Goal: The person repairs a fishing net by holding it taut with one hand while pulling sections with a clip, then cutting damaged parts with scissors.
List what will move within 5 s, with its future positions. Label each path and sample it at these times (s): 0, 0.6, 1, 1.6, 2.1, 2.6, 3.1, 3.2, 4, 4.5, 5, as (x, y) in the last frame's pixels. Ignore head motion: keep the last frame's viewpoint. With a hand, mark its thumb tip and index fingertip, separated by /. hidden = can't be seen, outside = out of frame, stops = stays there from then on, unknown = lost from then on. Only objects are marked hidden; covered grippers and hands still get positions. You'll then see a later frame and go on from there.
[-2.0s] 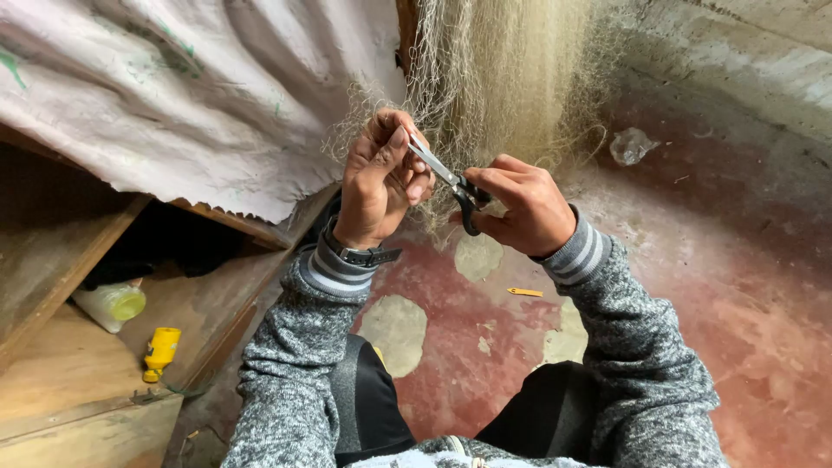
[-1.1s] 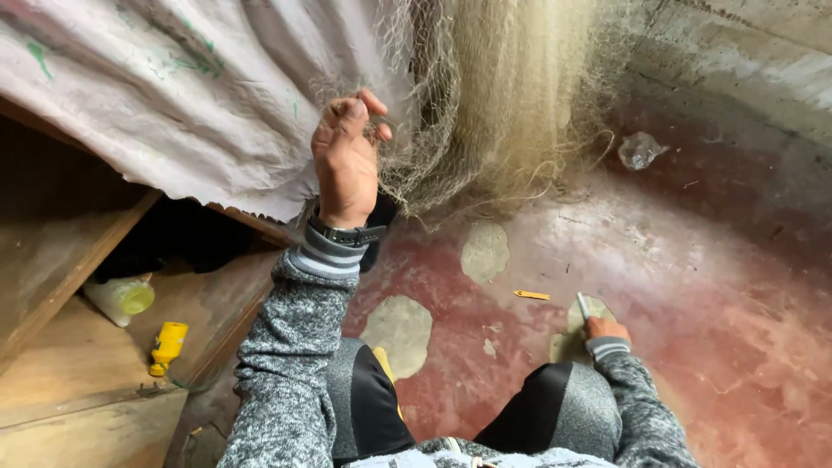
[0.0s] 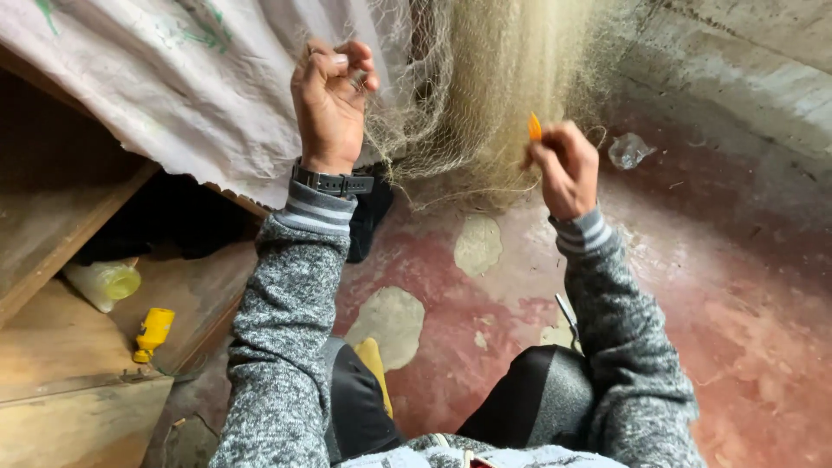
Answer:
orange netting needle: (536, 134) (433, 81) (457, 94) (529, 76) (529, 79) (512, 69) (494, 87) (488, 91) (636, 55) (748, 56) (812, 63)
pale fishing net: (478, 91) (458, 65) (471, 73) (505, 91) (512, 99) (488, 92) (509, 68) (509, 69) (511, 111) (518, 117) (514, 119)
left hand: (339, 62)/(331, 74) (378, 69)/(372, 80) (417, 90)/(427, 79) (452, 93)/(456, 97) (449, 94)/(461, 110) (441, 108)/(449, 117) (460, 116)/(466, 100) (462, 119)/(469, 103) (442, 114)/(450, 119) stops
right hand: (540, 142)/(534, 150) (448, 87)/(446, 96) (472, 101)/(470, 105) (532, 94)/(529, 93) (528, 96)/(526, 91) (514, 86)/(511, 84) (498, 101)/(496, 102) (492, 105)/(490, 104) (619, 72)/(625, 69) (734, 62)/(742, 62) (831, 74)/outside

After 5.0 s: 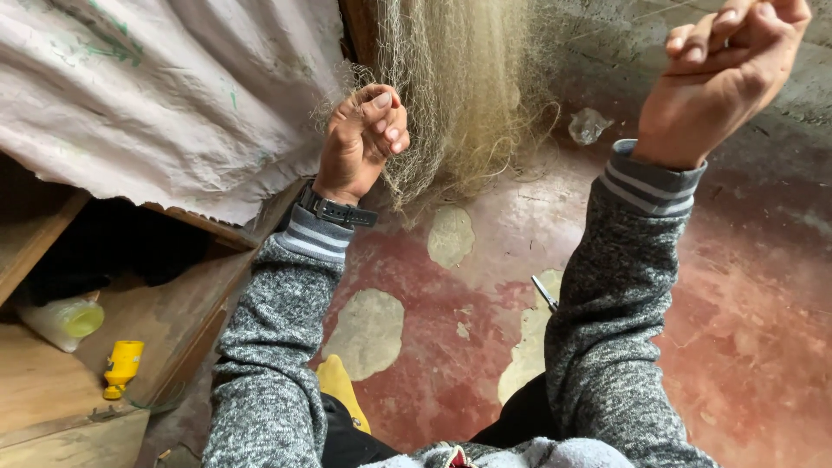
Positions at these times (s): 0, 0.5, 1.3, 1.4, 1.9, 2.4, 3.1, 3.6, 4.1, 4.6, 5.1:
orange netting needle: (733, 3) (795, 4) outside outside (537, 63) (434, 102) (443, 63) (489, 57) (463, 88) stops
pale fishing net: (458, 96) (456, 95) (458, 93) (460, 93) (457, 95) (457, 57) (470, 46) (436, 83) (436, 55) (443, 52) (444, 53)
left hand: (388, 100)/(395, 104) (385, 100)/(392, 104) (386, 98)/(393, 103) (386, 97)/(393, 101) (400, 100)/(406, 102) (395, 100)/(400, 98) (367, 88)/(373, 99) (360, 87)/(360, 85) (369, 91)/(367, 89) (389, 101)/(393, 97) (389, 104)/(386, 98)
right hand: (761, 16)/(760, 11) (789, 22)/(779, 20) outside/(812, 32) outside/(825, 23) (483, 67)/(488, 41) (411, 102)/(408, 100) (420, 69)/(417, 74) (458, 58)/(456, 62) (432, 94)/(435, 94) (439, 84)/(440, 86) (438, 82)/(439, 84)

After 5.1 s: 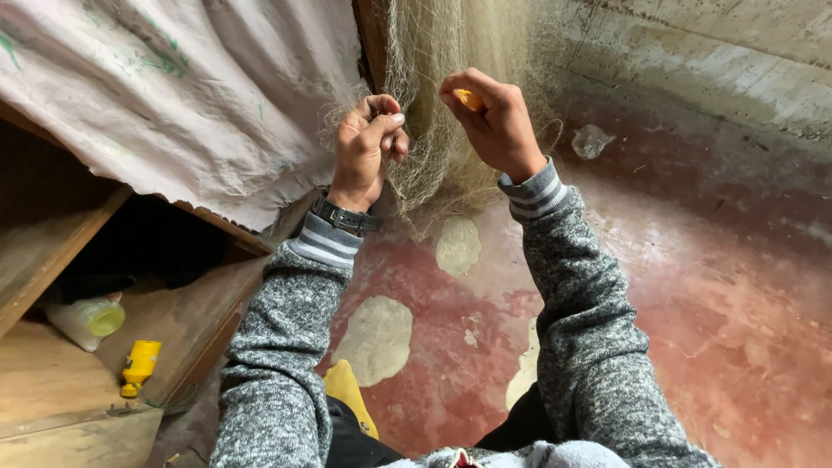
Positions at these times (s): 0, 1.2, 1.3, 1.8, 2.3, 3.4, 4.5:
orange netting needle: (468, 99) (474, 100) (472, 98) (470, 101) (473, 99) (472, 89) (442, 84)
pale fishing net: (449, 70) (446, 71) (446, 71) (450, 70) (450, 70) (437, 89) (424, 107)
left hand: (398, 116)/(395, 111) (376, 117)/(375, 112) (375, 114)/(371, 110) (385, 112)/(381, 107) (387, 109)/(387, 97) (384, 106)/(391, 106) (368, 100)/(372, 107)
right hand: (443, 95)/(444, 97) (446, 96)/(447, 95) (446, 94)/(447, 95) (443, 98)/(444, 98) (443, 94)/(444, 95) (448, 73)/(451, 75) (453, 113)/(425, 76)

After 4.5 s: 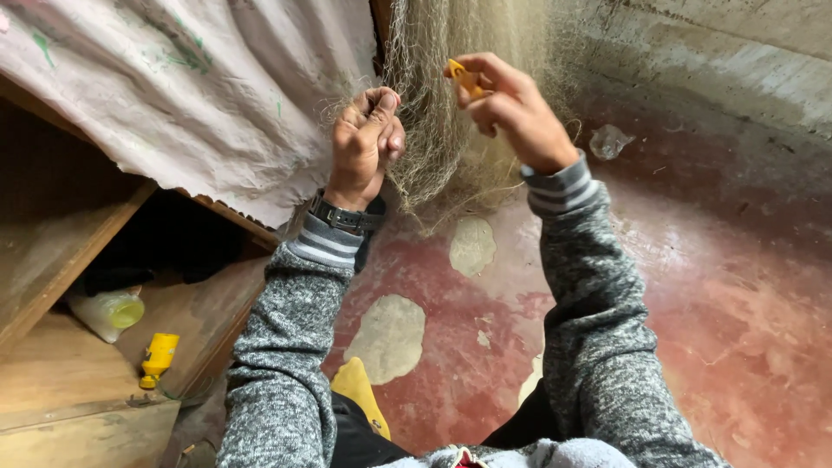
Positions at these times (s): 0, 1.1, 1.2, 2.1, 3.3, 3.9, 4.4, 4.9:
orange netting needle: (467, 81) (412, 87) (408, 86) (337, 187) (439, 96) (462, 85) (519, 101) (459, 110)
pale fishing net: (447, 104) (467, 58) (467, 60) (465, 86) (473, 50) (459, 45) (456, 52) (466, 68)
left hand: (391, 97)/(395, 104) (391, 108)/(399, 115) (392, 109)/(398, 113) (387, 91)/(391, 96) (399, 83)/(402, 86) (394, 86)/(398, 94) (398, 85)/(403, 95) (390, 79)/(398, 82)
right hand: (477, 110)/(450, 73) (417, 91)/(411, 86) (412, 89)/(406, 88) (358, 183)/(339, 178) (446, 95)/(445, 80) (462, 88)/(455, 82) (480, 91)/(474, 68) (434, 113)/(419, 95)

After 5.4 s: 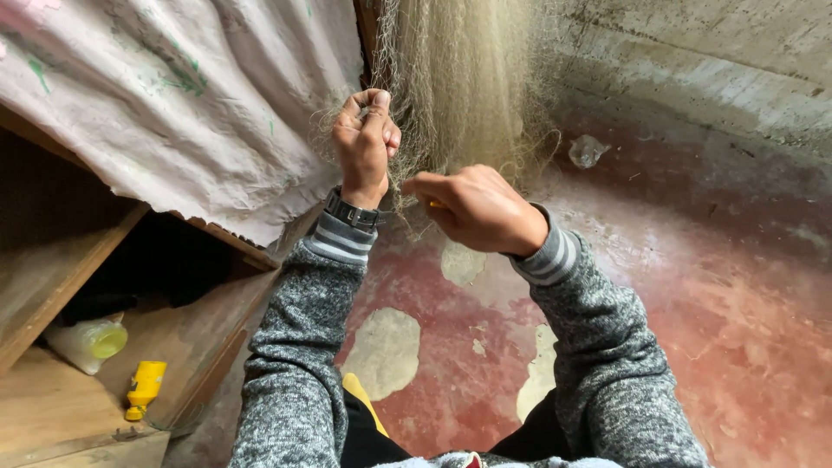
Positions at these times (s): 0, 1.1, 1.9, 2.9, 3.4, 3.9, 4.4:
orange netting needle: (435, 204) (434, 245) (446, 240) (422, 250) (533, 113) (489, 68) (396, 86)
pale fishing net: (460, 91) (463, 94) (465, 90) (464, 91) (450, 99) (440, 90) (432, 50)
left hand: (382, 96)/(387, 100) (377, 89)/(384, 100) (383, 94)/(394, 102) (402, 103)/(388, 95) (376, 98)/(378, 106) (354, 91)/(356, 104) (343, 84)/(355, 105)
right hand: (433, 206)/(428, 205) (435, 244)/(429, 239) (450, 242)/(431, 237) (422, 250)/(394, 236) (514, 114)/(471, 96) (497, 60)/(488, 80) (387, 85)/(375, 83)

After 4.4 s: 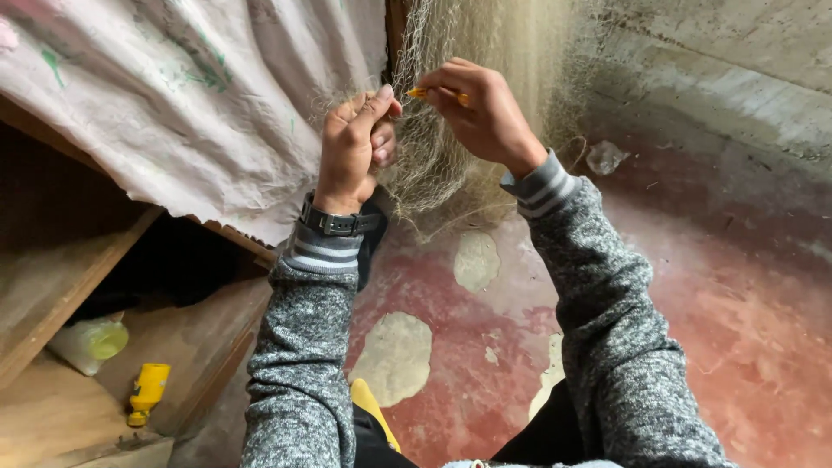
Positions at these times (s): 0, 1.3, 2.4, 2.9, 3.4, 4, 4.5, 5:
orange netting needle: (439, 95) (411, 92) (474, 104) (540, 46) (565, 35) (541, 46) (538, 82) (443, 128)
pale fishing net: (487, 60) (484, 50) (459, 88) (476, 92) (475, 95) (468, 96) (472, 94) (491, 83)
left hand: (387, 92)/(396, 115) (385, 96)/(382, 122) (381, 96)/(402, 98) (397, 107)/(407, 106) (384, 100)/(385, 114) (397, 107)/(379, 123) (392, 107)/(388, 112) (398, 103)/(401, 107)
right hand: (430, 94)/(417, 90) (403, 94)/(405, 91) (479, 105)/(465, 69) (511, 53)/(497, 70) outside/(552, 28) (523, 34)/(515, 68) (519, 73)/(509, 102) (427, 132)/(424, 122)

